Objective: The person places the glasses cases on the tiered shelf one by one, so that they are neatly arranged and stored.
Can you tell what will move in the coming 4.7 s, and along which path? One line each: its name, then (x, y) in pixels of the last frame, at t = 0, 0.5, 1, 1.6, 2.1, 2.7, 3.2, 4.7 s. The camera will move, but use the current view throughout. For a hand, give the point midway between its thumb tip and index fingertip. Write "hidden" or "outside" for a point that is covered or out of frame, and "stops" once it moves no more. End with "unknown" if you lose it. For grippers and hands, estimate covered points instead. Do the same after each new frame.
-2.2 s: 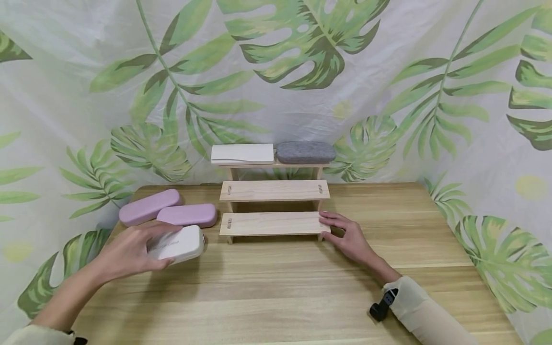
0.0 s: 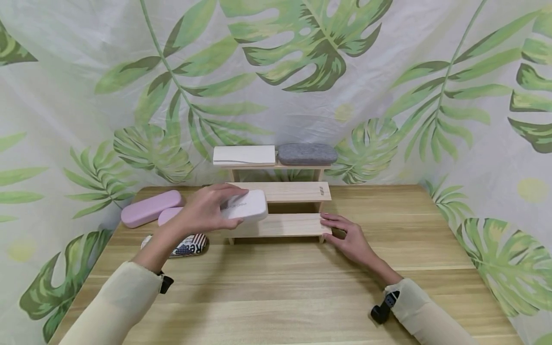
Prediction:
white rounded glasses case: (241, 206) (253, 201) (267, 195) (281, 192) (289, 191) (297, 190) (301, 189) (306, 187)
left hand: (235, 205) (248, 200) (262, 194) (278, 191) (288, 190) (298, 188) stops

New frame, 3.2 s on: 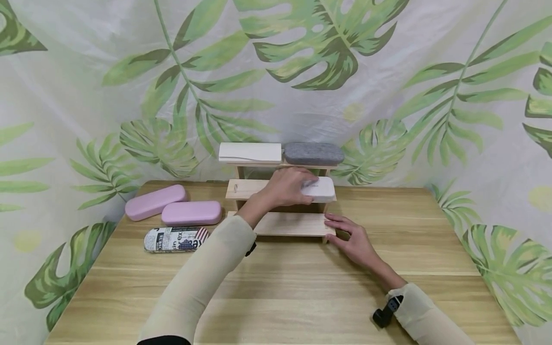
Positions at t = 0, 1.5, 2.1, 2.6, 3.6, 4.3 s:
left hand: (305, 189) (307, 188) (307, 189) (303, 189) (269, 194) (231, 204)

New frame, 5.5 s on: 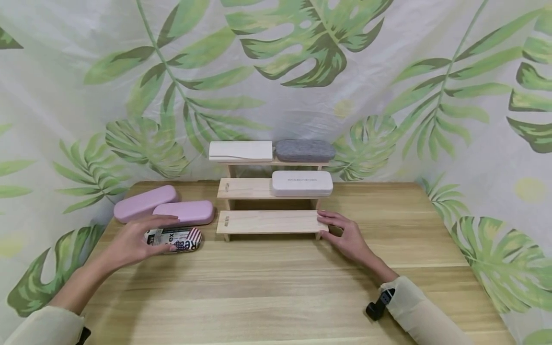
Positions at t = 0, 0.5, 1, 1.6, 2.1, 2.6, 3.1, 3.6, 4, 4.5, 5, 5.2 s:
newspaper and flag print glasses case: (170, 240) (170, 240) (170, 240) (170, 240) (171, 241) (166, 241) (167, 231) (173, 219) (180, 212) (190, 202) (202, 195) (205, 194)
left hand: (170, 234) (163, 239) (164, 241) (163, 241) (163, 242) (158, 240) (155, 231) (160, 220) (166, 212) (179, 202) (189, 196) (193, 194)

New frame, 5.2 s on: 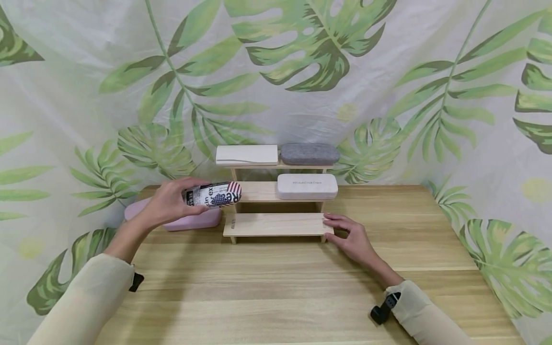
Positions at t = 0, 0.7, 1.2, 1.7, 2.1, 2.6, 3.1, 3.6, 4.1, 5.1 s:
newspaper and flag print glasses case: (212, 195) (228, 189) (236, 188) (242, 188) (244, 188) stops
left hand: (201, 196) (216, 190) (224, 189) (231, 188) (234, 188) (236, 187) (239, 187) (239, 187) (228, 186) (194, 194)

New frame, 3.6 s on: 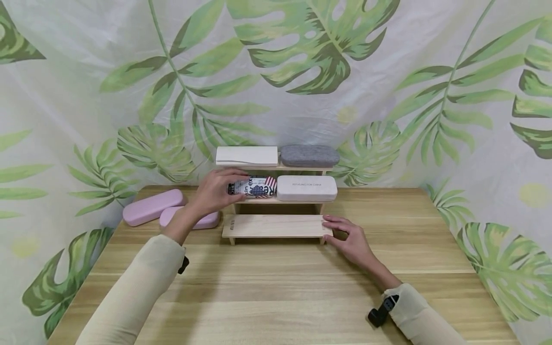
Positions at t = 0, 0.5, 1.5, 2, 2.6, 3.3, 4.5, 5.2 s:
left hand: (239, 188) (228, 187) (194, 195) (185, 206) (187, 213) (188, 215) (181, 219) (177, 219)

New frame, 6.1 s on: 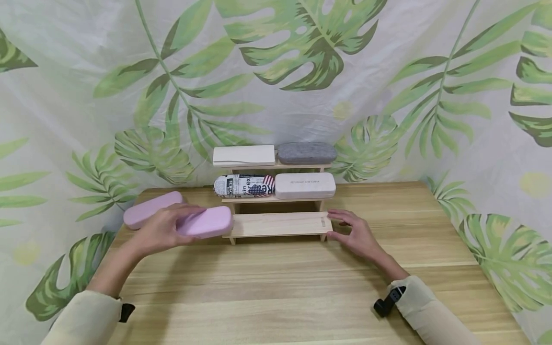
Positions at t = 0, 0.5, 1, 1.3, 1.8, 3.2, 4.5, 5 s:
pink glasses case: (204, 223) (216, 224) (227, 225) (235, 225) (249, 224) (274, 224) (291, 221) (298, 221)
left hand: (194, 223) (206, 225) (217, 225) (225, 225) (238, 223) (265, 224) (282, 221) (289, 221)

